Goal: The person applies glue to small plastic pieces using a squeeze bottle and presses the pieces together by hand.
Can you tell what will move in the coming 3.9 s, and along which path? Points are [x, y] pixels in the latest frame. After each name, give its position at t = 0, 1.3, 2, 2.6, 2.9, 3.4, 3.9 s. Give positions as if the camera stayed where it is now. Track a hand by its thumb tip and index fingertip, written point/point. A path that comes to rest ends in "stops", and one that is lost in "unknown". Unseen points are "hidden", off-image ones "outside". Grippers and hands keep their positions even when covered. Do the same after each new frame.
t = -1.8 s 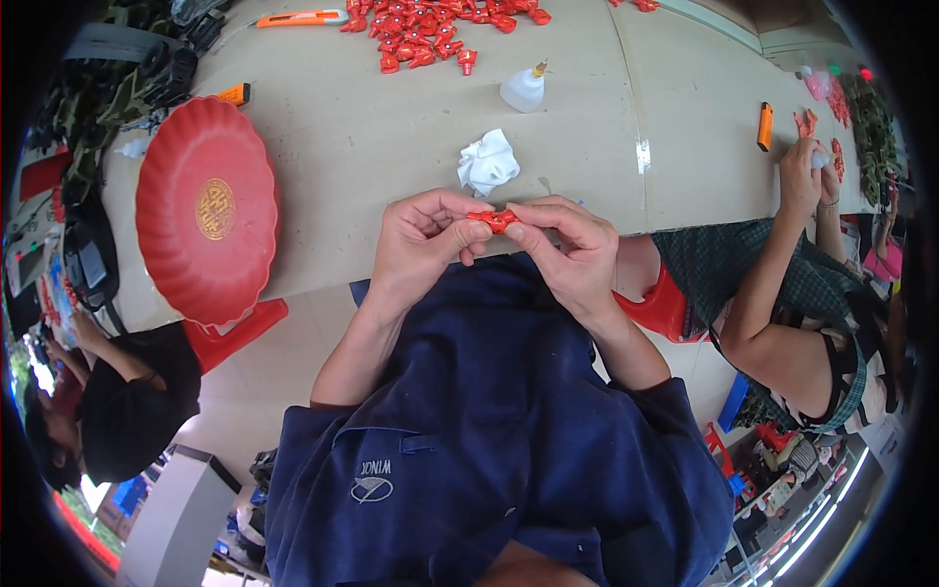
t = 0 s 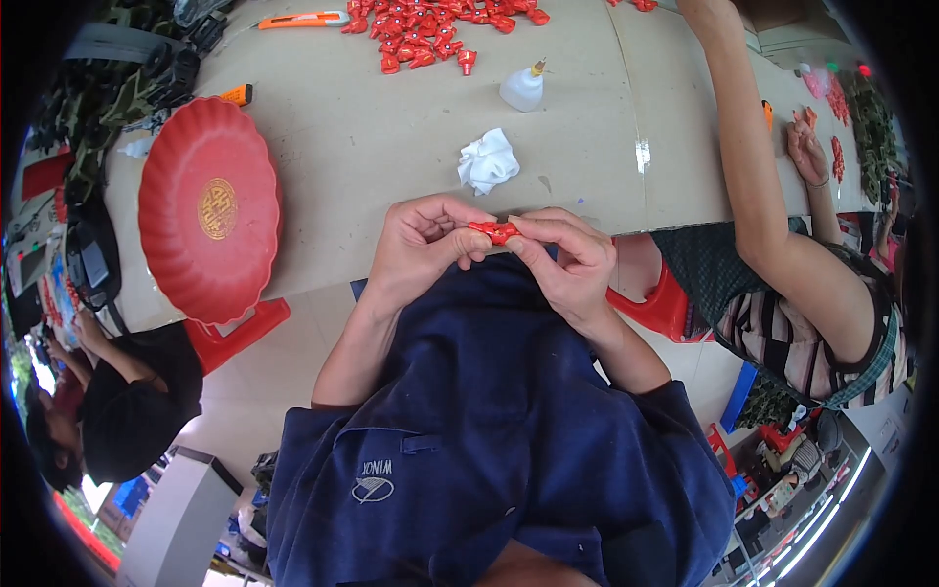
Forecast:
red plastic toy figure: [494, 230] [496, 231] [494, 226] outside outside outside outside

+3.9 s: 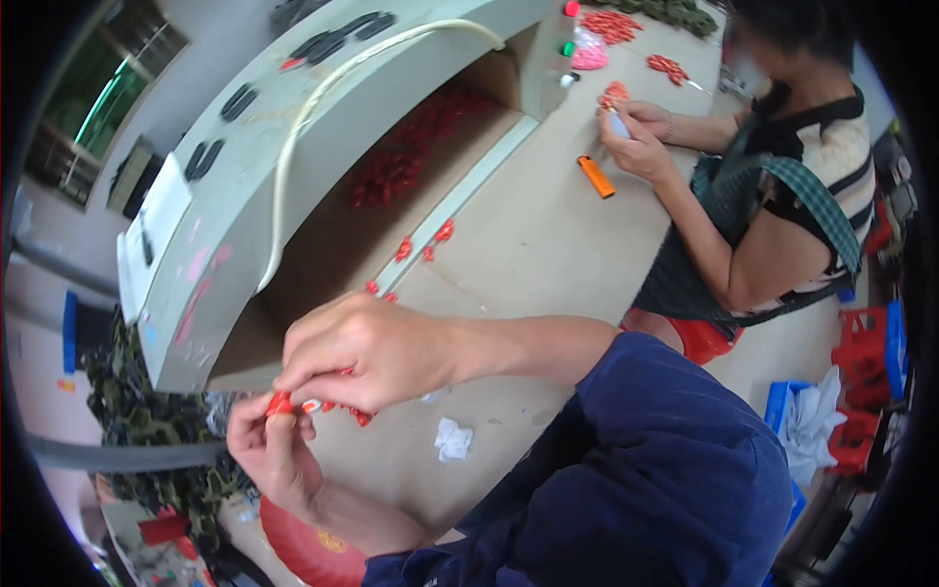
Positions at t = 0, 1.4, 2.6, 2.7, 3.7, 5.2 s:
red plastic toy figure: [280, 402] [300, 354] [304, 350] [304, 350] [313, 338] [315, 339]
left hand: [277, 409]/[266, 396] [300, 365]/[292, 355] [304, 359]/[296, 349] [304, 359]/[296, 348] [319, 354]/[297, 325] [325, 344]/[302, 330]
right hand: [305, 392]/[292, 385] [319, 345]/[300, 342] [323, 336]/[305, 330] [323, 336]/[305, 329] [324, 326]/[311, 313] [328, 328]/[322, 326]

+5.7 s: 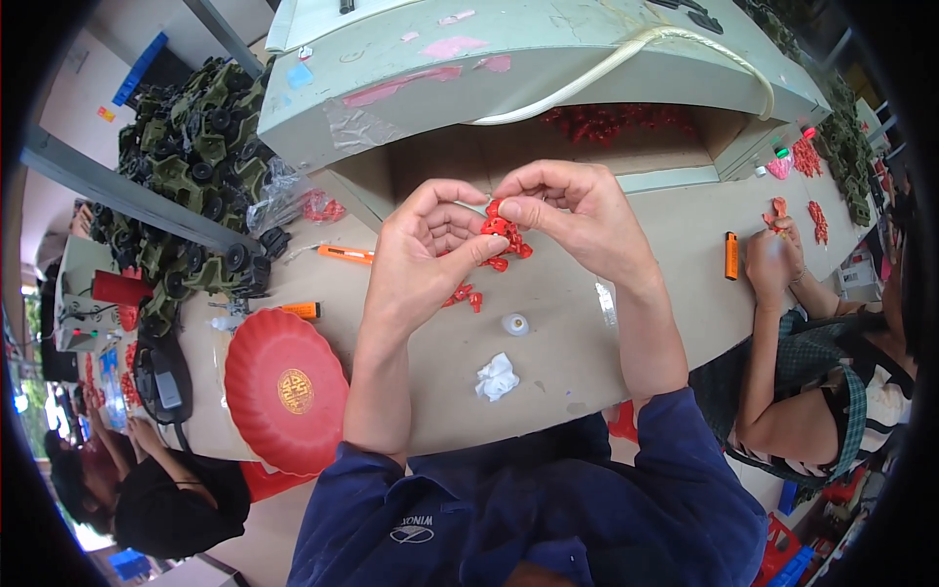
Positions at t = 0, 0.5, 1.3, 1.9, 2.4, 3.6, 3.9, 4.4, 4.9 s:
red plastic toy figure: [496, 219] [484, 213] [487, 211] [552, 160] stops
glue squeeze bottle with yellow tip: [515, 323] [515, 323] [515, 323] [515, 323] [515, 323] [541, 265] [545, 275] [539, 277] [537, 279]
left hand: [497, 235]/[490, 199] [477, 223]/[473, 200] [478, 224]/[475, 197] [469, 224]/[458, 209] [498, 256]/[501, 231] [440, 269]/[457, 247] [440, 272]/[454, 252] stops

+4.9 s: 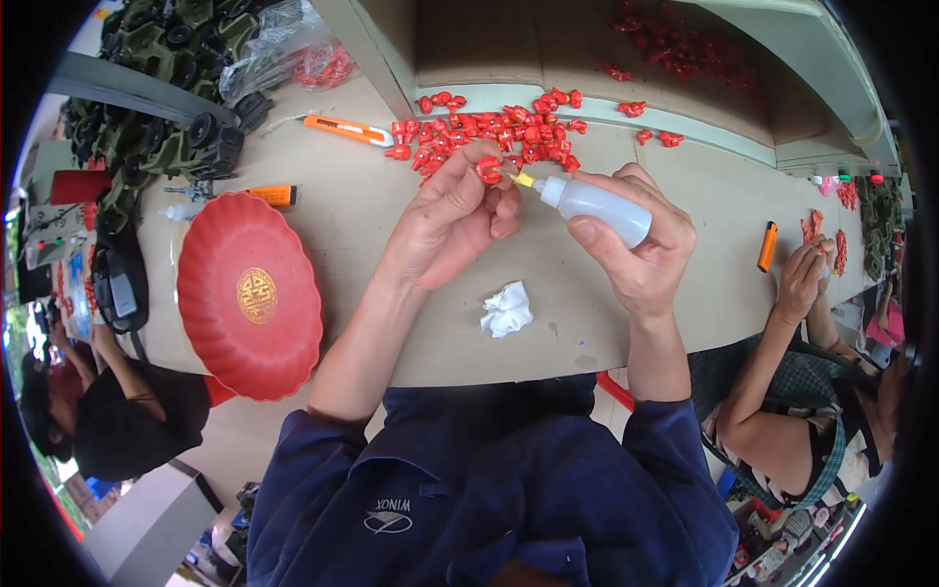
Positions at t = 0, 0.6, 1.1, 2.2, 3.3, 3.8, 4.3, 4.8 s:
glue squeeze bottle with yellow tip: [599, 208] [595, 209] [599, 210] [601, 205] [596, 211] [591, 210] [632, 186] [538, 235]
red plastic toy body piece: [490, 170] [491, 172] [491, 167] [489, 165] [479, 161] [483, 159] [472, 153] [461, 136]
left hand: [464, 172]/[493, 143] [471, 174]/[499, 155] [467, 172]/[493, 144] [470, 175]/[489, 146] [468, 172]/[474, 140] [470, 169]/[479, 139] [450, 159]/[473, 131] [435, 144]/[458, 122]
right hand: [564, 226]/[580, 180] [562, 228]/[576, 183] [566, 227]/[583, 182] [565, 222]/[586, 176] [564, 225]/[581, 184] [559, 226]/[576, 184] [595, 212]/[609, 162] [526, 242]/[536, 216]

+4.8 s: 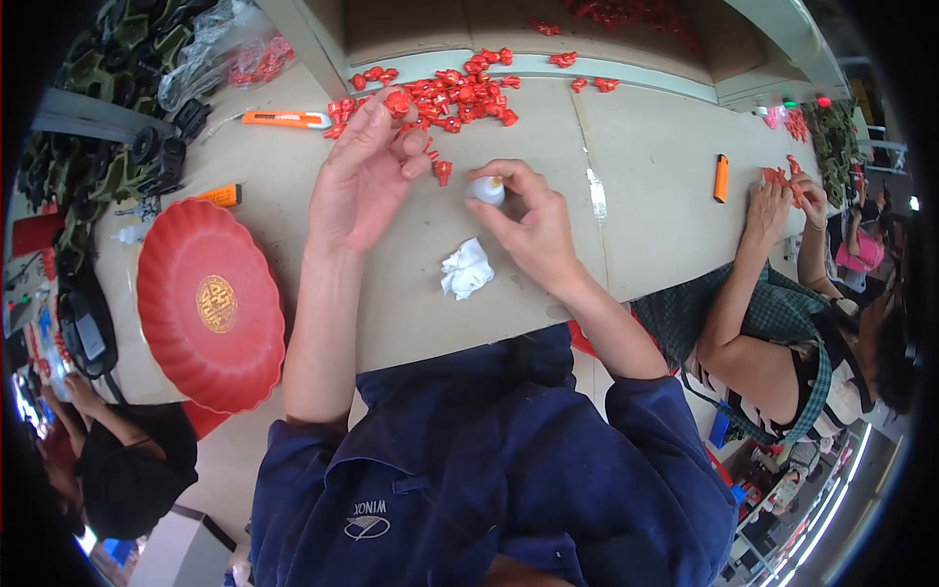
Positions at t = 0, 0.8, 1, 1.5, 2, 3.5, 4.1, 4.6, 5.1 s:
red plastic toy body piece: [398, 103] [421, 113] [418, 119] [422, 125] [426, 124] [459, 36] [458, 36] [463, 44] [454, 30]
small red plastic toy piece: hidden [520, 81] [474, 101] [445, 118] [454, 116] [504, 35] [503, 35] [507, 43] [496, 26]
left hand: [372, 113]/[393, 90] [400, 118]/[419, 96] [395, 123]/[416, 103] [417, 126]/[431, 104] [419, 133]/[423, 107] [456, 53]/[459, 20] unknown
right hand: [478, 202]/[483, 175] [527, 89]/[530, 78] [502, 99]/[490, 76] [469, 118]/[452, 97] [464, 123]/[455, 95] [517, 52]/[517, 18] [514, 50]/[514, 12] [526, 52]/[524, 17] [509, 45]/[503, 13]

